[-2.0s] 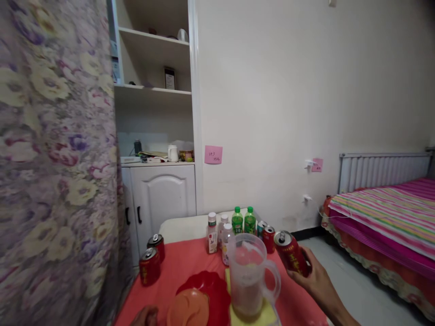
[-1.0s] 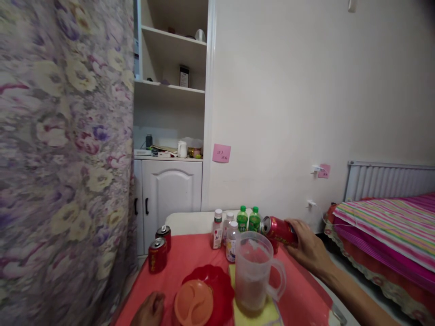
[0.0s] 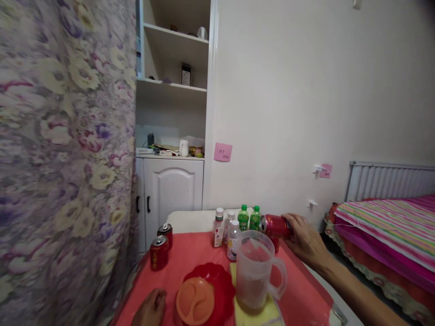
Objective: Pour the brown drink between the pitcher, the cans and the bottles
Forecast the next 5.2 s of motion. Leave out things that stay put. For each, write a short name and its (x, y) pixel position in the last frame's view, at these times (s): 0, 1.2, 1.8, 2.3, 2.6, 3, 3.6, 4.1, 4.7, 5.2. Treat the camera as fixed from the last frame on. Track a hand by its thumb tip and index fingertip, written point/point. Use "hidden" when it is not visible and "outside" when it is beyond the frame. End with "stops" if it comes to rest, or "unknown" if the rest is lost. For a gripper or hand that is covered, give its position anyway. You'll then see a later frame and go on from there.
red drink can: (277, 226) (274, 220) (273, 217) (272, 215) stops
right hand: (290, 235)/(281, 217) (289, 226)/(279, 211) (288, 223)/(277, 208) (288, 221)/(276, 206) (288, 220)/(275, 205) (288, 218)/(275, 204) (287, 215)/(275, 202) (289, 214)/(277, 201) (291, 212)/(278, 201) (287, 212)/(275, 201)

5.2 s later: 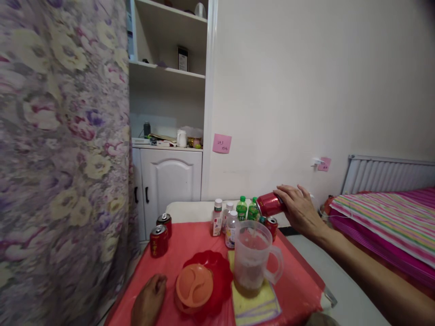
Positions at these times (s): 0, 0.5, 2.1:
red drink can: (271, 204) (267, 209) (259, 225)
right hand: (285, 203)/(274, 192) (280, 205)/(268, 196) (270, 220)/(256, 213)

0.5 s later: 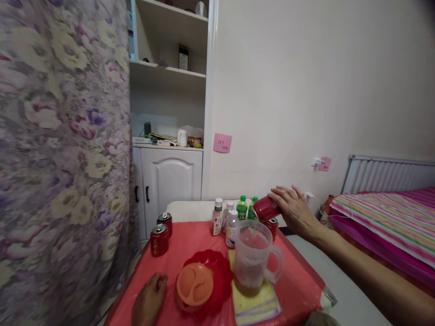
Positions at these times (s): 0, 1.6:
red drink can: (267, 208) (259, 224)
right hand: (281, 204)/(269, 196) (270, 220)/(256, 212)

